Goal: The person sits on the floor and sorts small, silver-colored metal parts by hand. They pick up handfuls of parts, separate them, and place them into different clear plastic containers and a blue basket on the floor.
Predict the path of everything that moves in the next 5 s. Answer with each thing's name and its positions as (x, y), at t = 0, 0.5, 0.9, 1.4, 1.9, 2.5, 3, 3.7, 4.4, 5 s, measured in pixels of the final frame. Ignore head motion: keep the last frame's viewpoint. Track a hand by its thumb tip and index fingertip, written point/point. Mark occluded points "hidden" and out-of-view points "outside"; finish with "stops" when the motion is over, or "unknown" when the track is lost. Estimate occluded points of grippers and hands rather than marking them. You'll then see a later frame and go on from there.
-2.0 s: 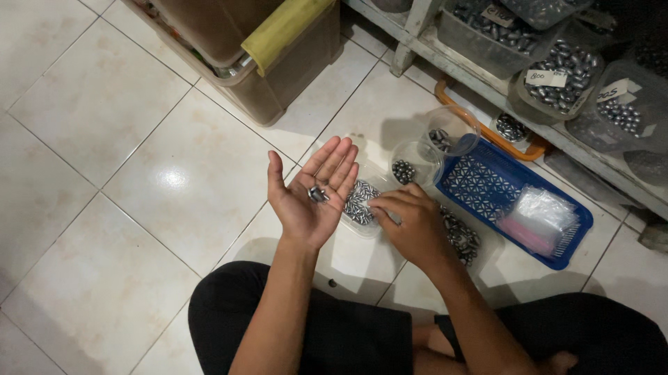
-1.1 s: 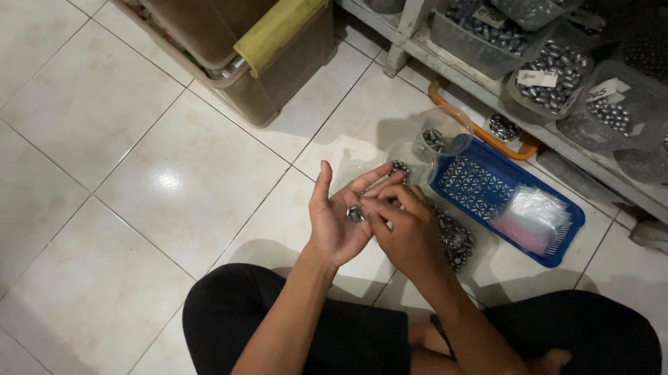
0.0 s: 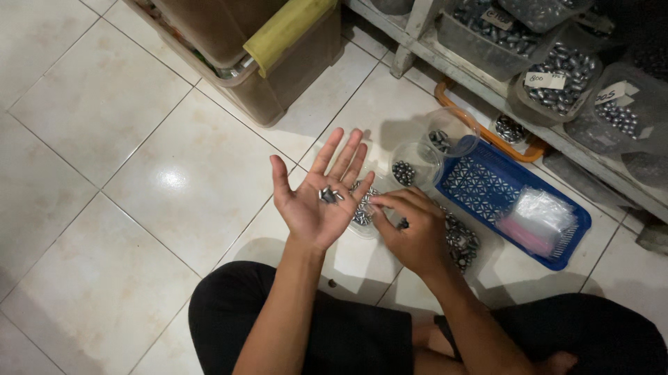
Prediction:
small bunch of silver metal sinkers: (330, 195) (350, 205) (331, 197) (324, 193) (349, 204) (337, 200) (326, 195) (356, 209) (338, 197) (334, 195)
left hand: (271, 158)/(340, 131) (298, 167)/(369, 144) (277, 162)/(345, 136) (272, 161)/(331, 134) (296, 163)/(367, 140) (284, 162)/(353, 138) (277, 159)/(337, 136) (313, 165)/(380, 150) (288, 158)/(354, 139) (281, 158)/(345, 137)
right hand: (371, 206)/(367, 199) (365, 209)/(362, 199) (385, 198)/(380, 187) (378, 202)/(371, 191) (367, 211)/(364, 201) (387, 208)/(386, 204) (376, 200)/(371, 194) (372, 209)/(367, 205) (383, 204)/(377, 198) (372, 209)/(369, 195)

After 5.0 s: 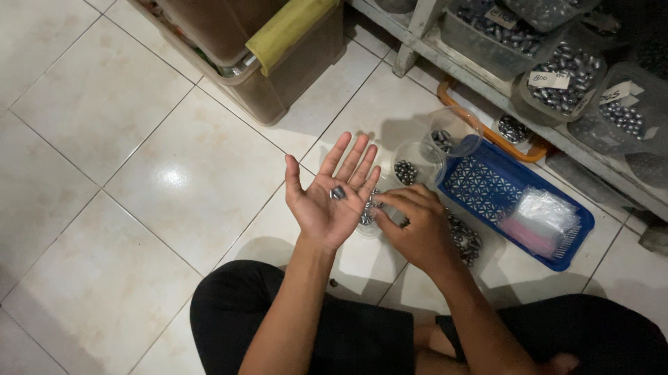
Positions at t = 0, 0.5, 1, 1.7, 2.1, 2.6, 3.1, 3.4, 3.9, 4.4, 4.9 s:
small bunch of silver metal sinkers: (337, 194) (364, 209) (345, 197) (339, 194) (337, 193) (335, 191) (332, 190) (340, 194) hidden hidden hidden
left hand: (283, 156)/(348, 135) (327, 168)/(391, 156) (291, 158)/(357, 139) (282, 159)/(347, 137) (318, 168)/(386, 153) (317, 166)/(380, 154) (275, 158)/(336, 135) (284, 159)/(346, 138) (328, 166)/(395, 146) (374, 164)/(398, 163) (413, 204)/(422, 197)
right hand: (375, 209)/(372, 195) (362, 215)/(360, 204) (388, 204)/(385, 200) (376, 206)/(373, 198) (368, 214)/(362, 206) (366, 208)/(358, 203) (375, 205)/(369, 201) (375, 203)/(371, 194) (379, 201)/(376, 188) (463, 140)/(458, 124) (471, 213)/(462, 194)

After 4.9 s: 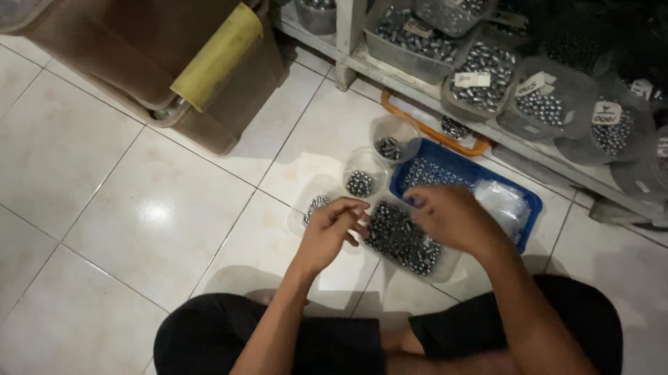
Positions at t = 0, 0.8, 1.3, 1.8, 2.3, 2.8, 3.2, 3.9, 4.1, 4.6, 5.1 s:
large handful of silver metal sinkers: hidden hidden hidden hidden hidden (394, 231) (399, 234) (396, 233) (398, 236) (406, 244) (405, 245)
left hand: (360, 215)/(369, 207) (370, 261)/(365, 245) (364, 258)/(362, 246) (363, 259)/(361, 247) (367, 258)/(362, 247) (368, 259)/(364, 244) (375, 232)/(382, 232) (395, 211)/(417, 212) (395, 209)/(409, 211) (401, 216)/(407, 220) (404, 226)/(404, 237)
right hand: (416, 216)/(407, 198) (407, 256)/(397, 215) (383, 258)/(368, 224) (388, 250)/(368, 234) (391, 240)/(374, 232) (396, 231)/(390, 233) (403, 226)/(407, 240) (394, 239)/(381, 235) (396, 242)/(383, 238) (395, 235)/(385, 232) (409, 237)/(393, 233)

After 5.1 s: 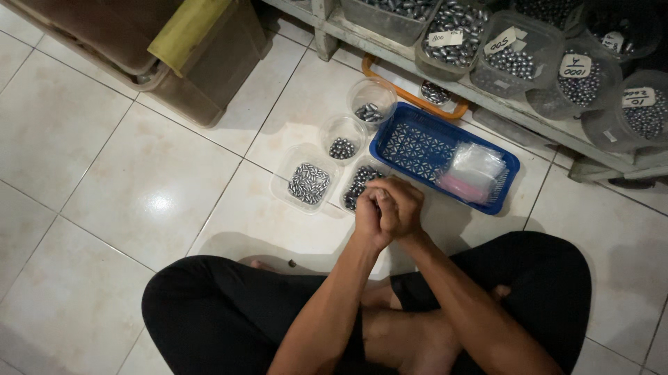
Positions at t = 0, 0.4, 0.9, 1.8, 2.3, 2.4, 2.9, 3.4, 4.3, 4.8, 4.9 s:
large handful of silver metal sinkers: (383, 203) (382, 203) (380, 203) (359, 207) (327, 189) (323, 186) (318, 178) stops
left hand: (387, 189)/(385, 200) (391, 195)/(391, 204) (373, 176)/(384, 182) (355, 181)/(366, 175) (321, 159)/(335, 161) (319, 158)/(333, 157) (310, 150)/(328, 147) (314, 152)/(334, 150) (311, 149)/(332, 147) stops
right hand: (380, 186)/(366, 186) (389, 185)/(368, 187) (387, 177)/(363, 179) (368, 197)/(361, 193) (385, 106)/(380, 97) (384, 98)/(379, 88) (330, 155)/(318, 140) (342, 152)/(329, 146) (338, 158)/(327, 150) (320, 179)/(312, 173) (327, 174)/(318, 165)

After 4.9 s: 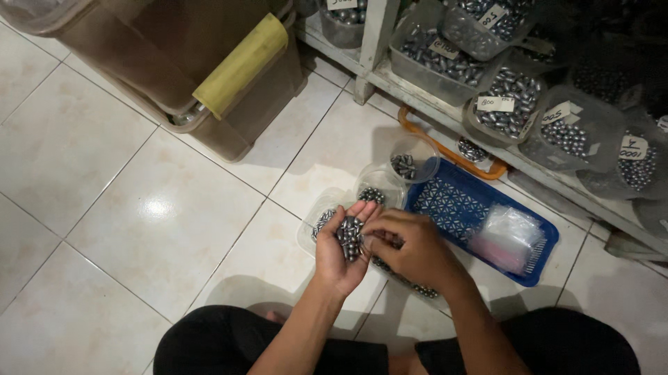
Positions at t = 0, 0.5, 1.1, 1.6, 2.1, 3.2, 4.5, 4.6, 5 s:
large handful of silver metal sinkers: (350, 237) (354, 239) (353, 239) (316, 234) (324, 236) (338, 240) (350, 246) (350, 245) (356, 240)
left hand: (341, 207)/(363, 204) (348, 209)/(370, 206) (345, 208)/(368, 203) (303, 207)/(323, 197) (313, 207)/(333, 200) (331, 211)/(353, 207) (345, 214)/(364, 211) (345, 213)/(366, 209) (353, 208)/(372, 206)
right hand: (369, 244)/(361, 233) (419, 187)/(417, 172) (367, 250)/(362, 229) (376, 223)/(374, 213) (393, 200)/(384, 185) (389, 202)/(379, 193) (371, 213)/(368, 209) (389, 206)/(385, 200) (433, 180)/(431, 169)

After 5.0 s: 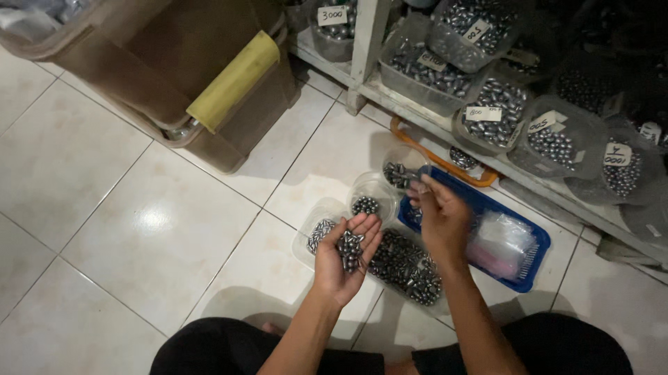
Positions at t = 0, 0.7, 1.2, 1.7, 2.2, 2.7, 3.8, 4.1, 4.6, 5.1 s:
large handful of silver metal sinkers: (350, 250) (352, 257) (311, 241) (298, 237) (312, 241) (290, 235) (318, 244) (292, 236) (295, 237) (319, 244)
left hand: (346, 218)/(365, 216) (347, 219)/(372, 217) (297, 212)/(319, 203) (281, 210)/(302, 197) (297, 211)/(321, 200) (273, 209)/(293, 196) (306, 214)/(329, 204) (276, 209)/(298, 195) (281, 209)/(300, 196) (307, 214)/(332, 203)
right hand: (423, 190)/(421, 179) (355, 241)/(349, 231) (359, 230)/(355, 224) (337, 246)/(330, 238) (328, 254)/(321, 247) (334, 247)/(328, 244) (337, 248)/(332, 242) (343, 241)/(333, 239) (344, 237)/(336, 231) (332, 249)/(330, 244)

